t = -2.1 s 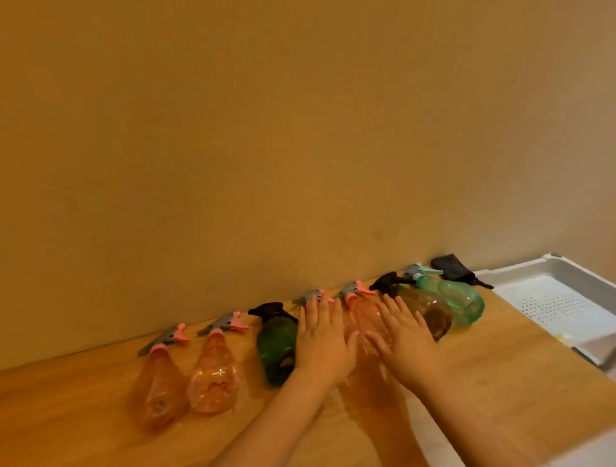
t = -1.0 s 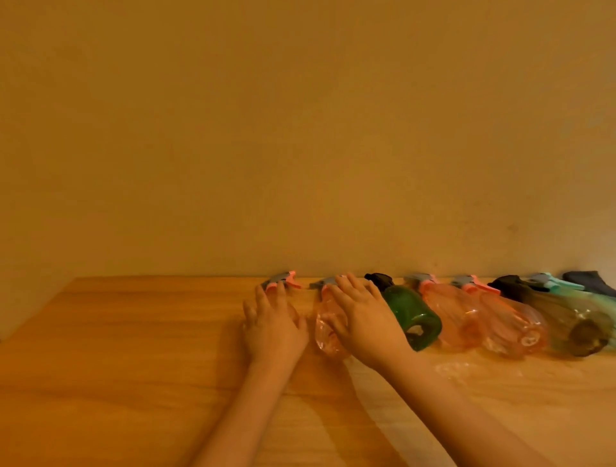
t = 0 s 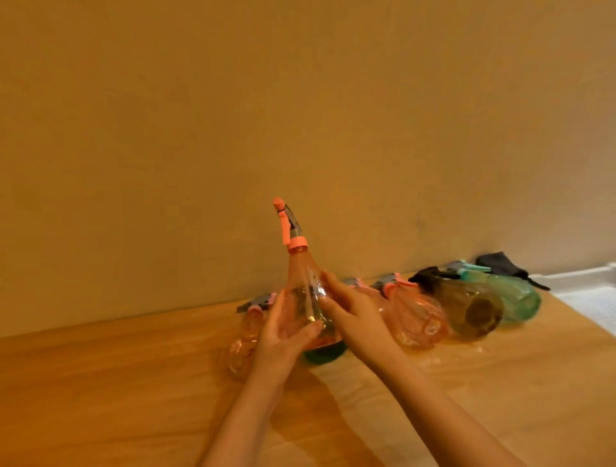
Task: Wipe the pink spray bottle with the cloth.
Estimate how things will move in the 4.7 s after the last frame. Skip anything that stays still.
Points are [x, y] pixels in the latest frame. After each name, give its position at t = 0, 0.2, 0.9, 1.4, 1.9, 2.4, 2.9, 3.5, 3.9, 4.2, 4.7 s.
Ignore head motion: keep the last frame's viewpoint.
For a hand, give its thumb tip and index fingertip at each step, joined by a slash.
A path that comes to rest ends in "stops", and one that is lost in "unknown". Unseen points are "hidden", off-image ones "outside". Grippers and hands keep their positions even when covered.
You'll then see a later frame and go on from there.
pink spray bottle: [307, 291] [379, 283] [443, 265] [470, 273] [478, 289] [443, 318] [374, 339] [355, 344] [361, 351] stops
black cloth: [503, 266] [503, 266] [496, 266] [560, 316] [557, 313] [487, 311] [403, 319] [382, 330] [384, 320] [371, 316] [375, 327]
left hand: [324, 322]/[294, 286] [419, 310]/[377, 264] [490, 290]/[435, 244] [528, 314]/[459, 254] [542, 334]/[468, 276] [499, 356]/[439, 300] [406, 384]/[363, 316] [376, 383]/[343, 321] [385, 389]/[347, 323] [383, 392]/[346, 325] [379, 388]/[347, 327]
right hand: [318, 297]/[310, 269] [397, 281]/[398, 248] [498, 282]/[494, 263] [575, 340]/[558, 315] [563, 314]/[556, 306] [492, 299]/[480, 285] [396, 323]/[392, 301] [378, 322]/[378, 307] [374, 318]/[371, 295] [367, 321]/[365, 304] [370, 319]/[362, 308]

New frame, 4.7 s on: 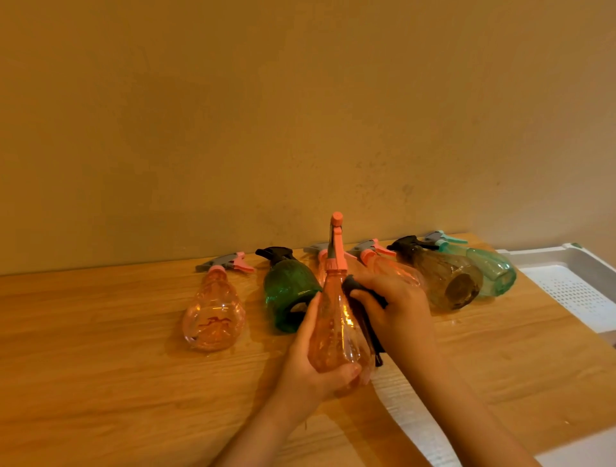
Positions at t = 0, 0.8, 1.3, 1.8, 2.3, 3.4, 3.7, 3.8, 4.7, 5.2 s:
black cloth: [360, 299] [377, 328] [361, 300] [391, 368] [383, 344] [391, 327] [356, 296] [357, 312] [347, 281] [364, 355]
right hand: [356, 290]/[347, 278] [383, 317]/[366, 299] [359, 301]/[354, 288] [385, 352]/[371, 331] [379, 326]/[368, 308] [384, 309]/[374, 297] [347, 293]/[340, 285] [349, 312]/[340, 305] [342, 282]/[337, 275] [363, 362]/[349, 345]

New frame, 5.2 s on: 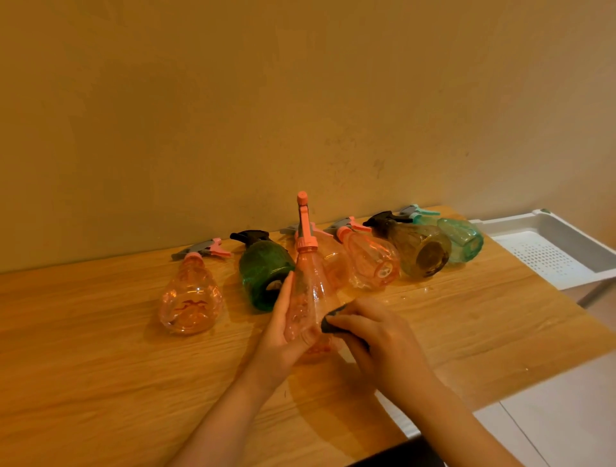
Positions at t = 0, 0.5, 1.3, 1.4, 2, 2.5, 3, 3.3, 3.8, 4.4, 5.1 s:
pink spray bottle: [310, 293] [314, 295] [315, 296] [315, 295] [311, 294] [309, 293] [316, 300] [314, 298] [312, 297] [319, 302] [311, 298]
black cloth: [333, 322] [333, 266] [363, 327] [357, 302] [339, 322] [339, 344] [338, 279] [349, 329] [342, 348] [342, 271] [344, 347]
left hand: [334, 331]/[301, 270] [335, 334]/[303, 272] [337, 331]/[303, 272] [332, 335]/[308, 274] [327, 328]/[307, 273] [325, 326]/[305, 270] [326, 337]/[312, 277] [323, 337]/[310, 276] [316, 331]/[311, 279] [331, 339]/[315, 283] [323, 327]/[310, 279]
right hand: [332, 328]/[319, 314] [320, 258]/[314, 252] [355, 309]/[344, 298] [342, 285]/[339, 275] [335, 326]/[324, 314] [341, 347]/[329, 335] [328, 264]/[323, 253] [346, 332]/[336, 317] [344, 354]/[336, 339] [328, 253]/[327, 243] [350, 354]/[338, 338]

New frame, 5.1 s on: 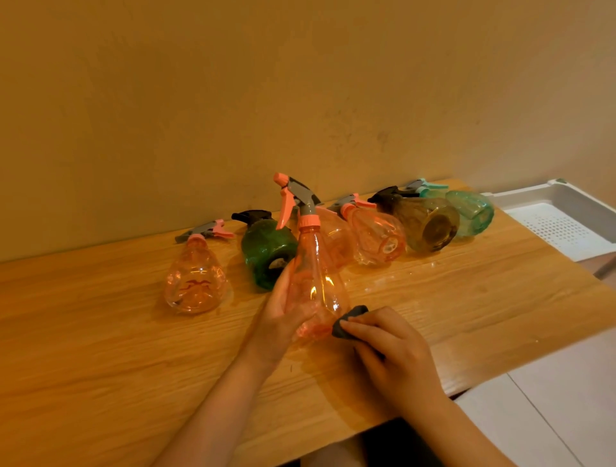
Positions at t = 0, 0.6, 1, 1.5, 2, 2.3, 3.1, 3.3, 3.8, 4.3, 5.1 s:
black cloth: [348, 322] [364, 287] [344, 259] [365, 322] [342, 331] [347, 319] [347, 326] [346, 322] [364, 340] [345, 277] [335, 330]
left hand: [326, 302]/[313, 256] [321, 303]/[314, 260] [330, 308]/[316, 254] [334, 303]/[315, 253] [320, 300]/[309, 260] [315, 293]/[306, 259] [313, 294]/[307, 261] [314, 292]/[305, 260] [320, 296]/[307, 256] [323, 300]/[311, 256] [312, 295]/[305, 258]
right hand: [354, 328]/[342, 313] [353, 266]/[353, 247] [337, 239]/[336, 212] [356, 313]/[347, 296] [345, 338]/[334, 327] [351, 327]/[342, 312] [346, 334]/[339, 320] [348, 330]/[339, 314] [349, 310]/[345, 301] [330, 255]/[324, 240] [335, 334]/[326, 323]

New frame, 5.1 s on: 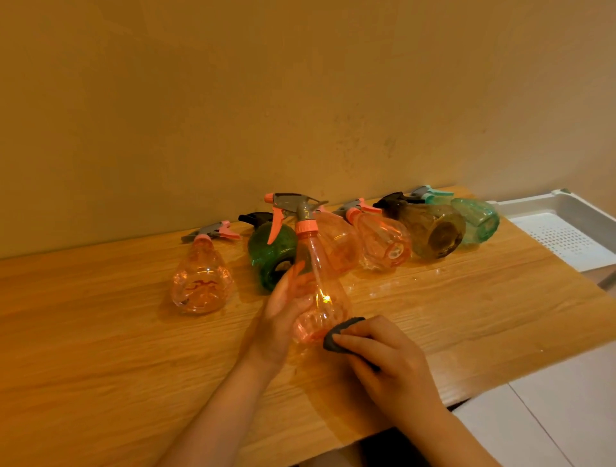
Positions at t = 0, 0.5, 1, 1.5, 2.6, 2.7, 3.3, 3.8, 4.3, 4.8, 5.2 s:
black cloth: [342, 334] [353, 294] [356, 324] [343, 344] [351, 342] [348, 346] [361, 344] [345, 280] [359, 335] [353, 338] [365, 302]
left hand: [318, 298]/[311, 261] [333, 310]/[325, 269] [321, 302]/[319, 269] [329, 309]/[316, 265] [327, 303]/[320, 264] [327, 304]/[319, 265] [324, 301]/[316, 257] [319, 301]/[315, 259] [325, 303]/[316, 261] stops
right hand: [342, 338]/[333, 327] [339, 275]/[338, 265] [346, 313]/[337, 300] [342, 349]/[333, 340] [351, 353]/[341, 340] [348, 356]/[340, 344] [355, 322]/[348, 309] [326, 263]/[326, 253] [358, 340]/[349, 325] [351, 343]/[343, 331] [356, 277]/[352, 264]

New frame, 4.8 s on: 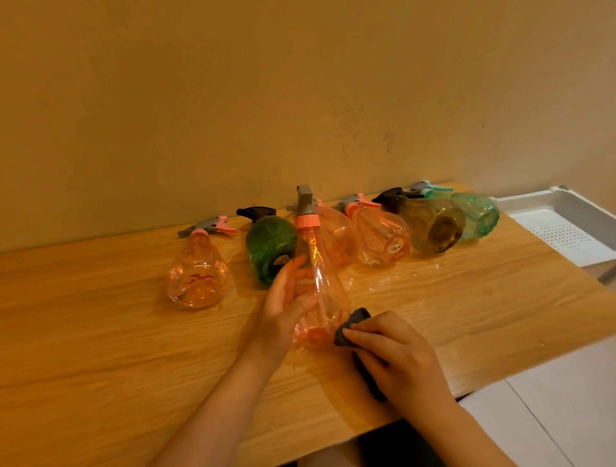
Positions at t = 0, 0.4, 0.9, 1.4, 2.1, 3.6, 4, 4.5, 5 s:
black cloth: [353, 331] [366, 295] [352, 296] [356, 329] [349, 260] [343, 265] [357, 344] [361, 352] [343, 257]
right hand: [351, 337]/[343, 324] [356, 269]/[353, 256] [339, 287]/[331, 275] [355, 331]/[344, 315] [335, 236]/[336, 224] [326, 253]/[324, 239] [350, 344]/[341, 331] [356, 336]/[347, 324] [330, 231]/[329, 222]

